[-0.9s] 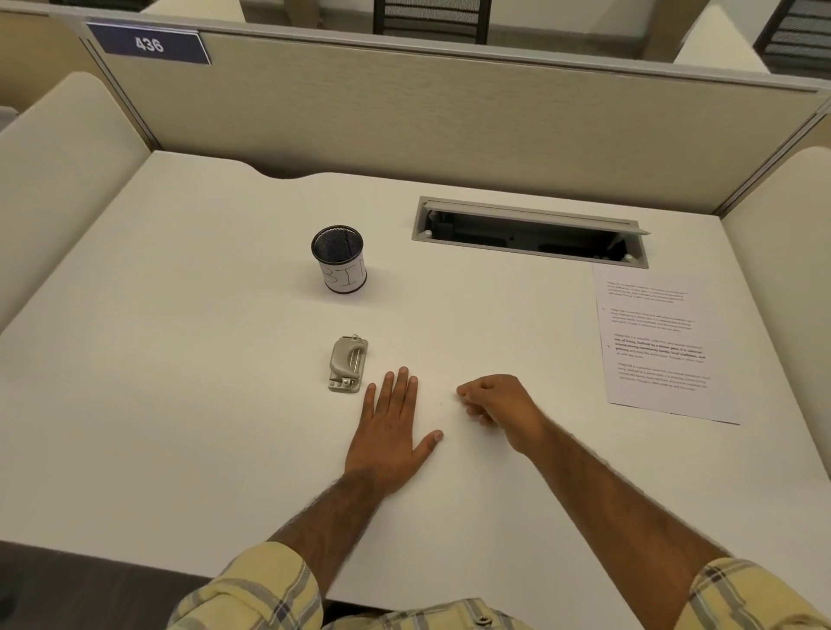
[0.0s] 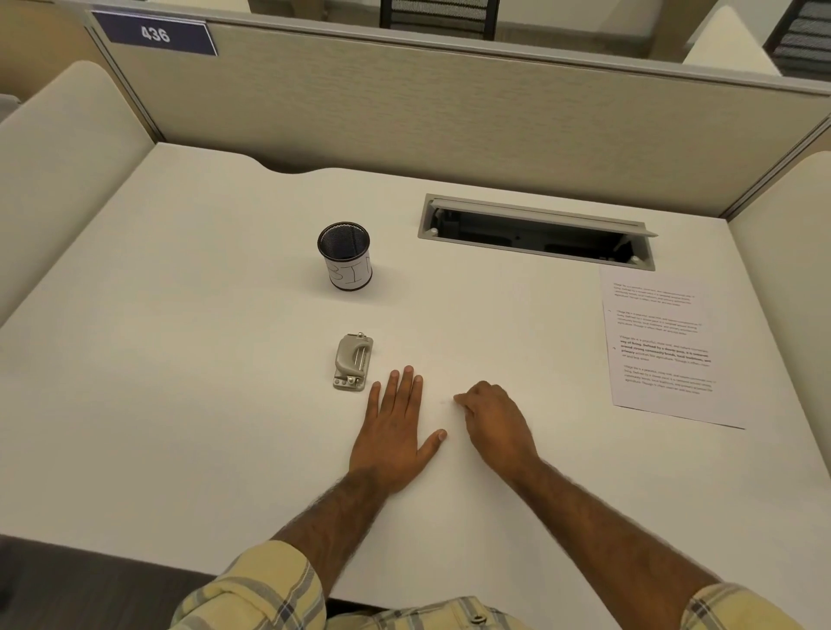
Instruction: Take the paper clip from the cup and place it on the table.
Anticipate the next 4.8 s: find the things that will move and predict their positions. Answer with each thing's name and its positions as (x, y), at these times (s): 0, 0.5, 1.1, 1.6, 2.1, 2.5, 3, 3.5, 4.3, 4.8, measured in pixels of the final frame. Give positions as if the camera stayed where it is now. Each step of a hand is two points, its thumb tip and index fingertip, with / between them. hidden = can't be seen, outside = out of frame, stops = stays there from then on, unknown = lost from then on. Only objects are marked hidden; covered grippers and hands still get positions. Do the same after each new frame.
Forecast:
tiny white paper bit: (453, 399) hidden hidden hidden hidden hidden hidden hidden (350, 220) (341, 230)
right hand: (469, 405)/(458, 395) (455, 412)/(454, 411) (442, 407)/(439, 391) (458, 392)/(452, 395) (450, 397)/(443, 395) (439, 394)/(445, 395) (440, 415)/(437, 399) (441, 392)/(442, 397) (365, 223)/(365, 223) (353, 224)/(348, 226)

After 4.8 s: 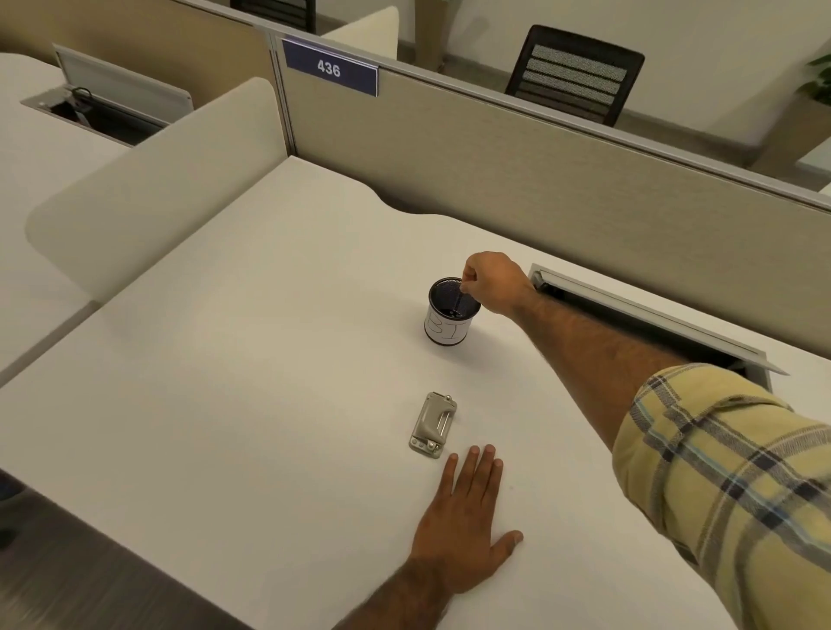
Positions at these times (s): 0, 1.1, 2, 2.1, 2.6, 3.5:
tiny white paper bit: (512, 487) hidden hidden hidden hidden (469, 282)
right hand: (472, 286)/(468, 287) (542, 401)/(525, 378) (534, 529)/(521, 475) (530, 532)/(519, 477) (548, 493)/(537, 490) (489, 286)/(482, 290)

